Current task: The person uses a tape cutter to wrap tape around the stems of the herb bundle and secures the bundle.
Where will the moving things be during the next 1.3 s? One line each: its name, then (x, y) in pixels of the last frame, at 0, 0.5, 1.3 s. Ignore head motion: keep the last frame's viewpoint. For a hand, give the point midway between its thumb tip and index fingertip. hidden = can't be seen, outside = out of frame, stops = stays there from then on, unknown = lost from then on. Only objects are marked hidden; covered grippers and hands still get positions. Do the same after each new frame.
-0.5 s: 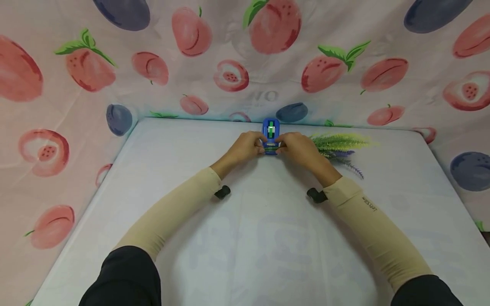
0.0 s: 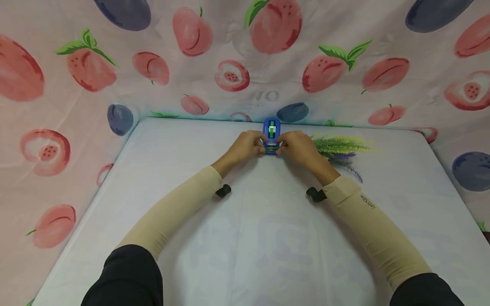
green and purple herb bundle: (320, 149) (319, 150) (298, 159)
left hand: (267, 147) (267, 148) (251, 156)
right hand: (278, 147) (277, 148) (281, 160)

